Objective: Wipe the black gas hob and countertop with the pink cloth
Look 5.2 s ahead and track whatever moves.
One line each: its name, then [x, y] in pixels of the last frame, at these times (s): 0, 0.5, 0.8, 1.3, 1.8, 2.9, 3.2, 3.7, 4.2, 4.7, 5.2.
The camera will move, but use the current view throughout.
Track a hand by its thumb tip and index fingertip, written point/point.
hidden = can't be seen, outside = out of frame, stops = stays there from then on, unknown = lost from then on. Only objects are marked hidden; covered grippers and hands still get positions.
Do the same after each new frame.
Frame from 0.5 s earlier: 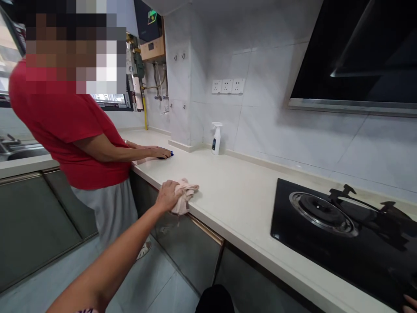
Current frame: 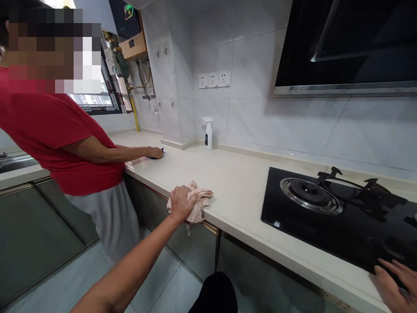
pink cloth with purple pattern: [194, 202] [247, 235] [254, 237] [274, 220] [279, 231] [263, 184] [266, 175] [258, 186] [298, 218] [342, 208] [307, 211]
left hand: [194, 195]/[191, 198] [262, 233]/[257, 227] [263, 211]/[257, 214] [293, 235]/[290, 216] [289, 218]/[290, 202] [228, 204]/[229, 195] [227, 205]/[229, 195] [227, 199]/[227, 194] stops

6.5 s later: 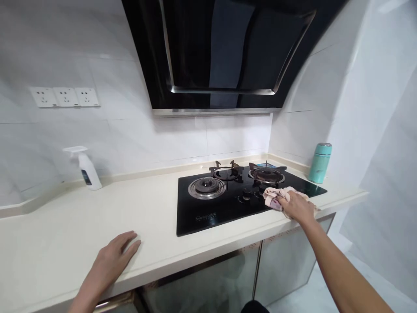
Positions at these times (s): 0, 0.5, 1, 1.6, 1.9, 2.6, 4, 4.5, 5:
pink cloth with purple pattern: [285, 200] [206, 244] [199, 252] [205, 257] [272, 234] [251, 222] [278, 213] [281, 198] hidden
left hand: [137, 242]/[137, 238] [136, 240]/[135, 236] [145, 257]/[148, 252] [150, 268]/[156, 257] [150, 268]/[157, 257] [150, 266]/[156, 257] [150, 264]/[155, 253] [149, 267]/[154, 254] [147, 267]/[153, 256]
right hand: [281, 197]/[287, 199] [200, 250]/[205, 241] [196, 259]/[194, 249] [215, 273]/[206, 252] [276, 242]/[273, 229] [245, 224]/[244, 215] [278, 215]/[279, 208] [279, 195]/[282, 191] unknown

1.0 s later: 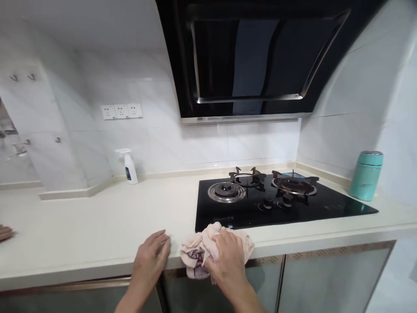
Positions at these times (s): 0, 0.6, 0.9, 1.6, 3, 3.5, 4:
pink cloth with purple pattern: [214, 249] [220, 255] [296, 248] [270, 229] [304, 225] [308, 208] hidden
left hand: [167, 244]/[169, 240] [170, 253]/[176, 246] [170, 253]/[176, 246] [170, 252]/[176, 246] [171, 251]/[175, 242] [170, 253]/[175, 243] [168, 253]/[173, 244]
right hand: [211, 255]/[210, 245] [229, 273]/[220, 250] [300, 257]/[297, 242] [263, 231]/[263, 222] [303, 228]/[306, 220] [306, 205]/[309, 201] unknown

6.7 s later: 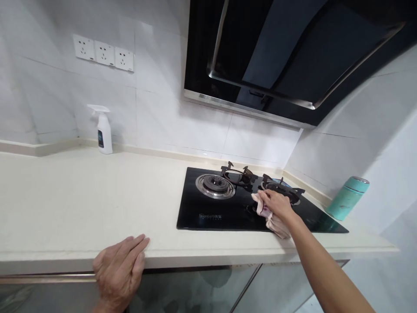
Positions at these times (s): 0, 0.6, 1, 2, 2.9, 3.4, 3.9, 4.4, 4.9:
pink cloth with purple pattern: [272, 215] [272, 214] [274, 223] [192, 243] [226, 245] [243, 245] [230, 209] [235, 205] [239, 203]
right hand: [260, 191]/[261, 193] [258, 201]/[260, 196] [263, 206]/[265, 211] [171, 248]/[171, 239] unknown

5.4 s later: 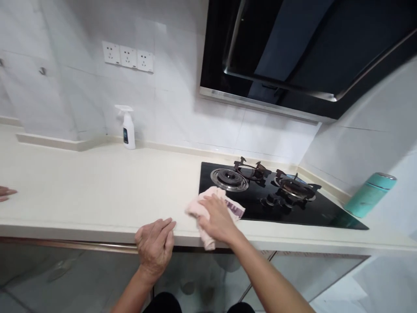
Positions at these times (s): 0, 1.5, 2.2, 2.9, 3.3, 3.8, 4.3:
pink cloth with purple pattern: [214, 213] [284, 233] [222, 235] [224, 236] [185, 236] [86, 233] [104, 233]
left hand: [169, 231]/[176, 224] [171, 228]/[176, 223] [211, 234]/[215, 220] [239, 249]/[240, 223] [196, 258]/[195, 223] [97, 245]/[100, 215] [123, 241]/[121, 219]
right hand: [201, 219]/[198, 204] [275, 228]/[276, 225] [243, 221]/[237, 209] [251, 219]/[247, 213] [252, 223]/[250, 213] [250, 226]/[248, 214] [248, 220]/[246, 211]

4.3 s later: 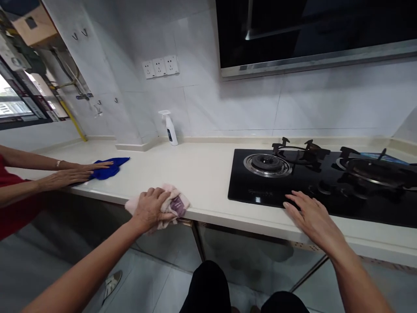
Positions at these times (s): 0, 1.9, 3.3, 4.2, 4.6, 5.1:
pink cloth with purple pattern: [160, 206] [309, 236] outside [266, 201] [263, 201] [274, 209]
left hand: [173, 213]/[170, 197] [202, 194]/[203, 191] [202, 191]/[202, 189] [203, 192]/[204, 191] stops
right hand: [286, 207]/[285, 198] [291, 237]/[290, 219] outside [302, 194]/[302, 190] [273, 192]/[272, 190] [284, 208]/[283, 202]

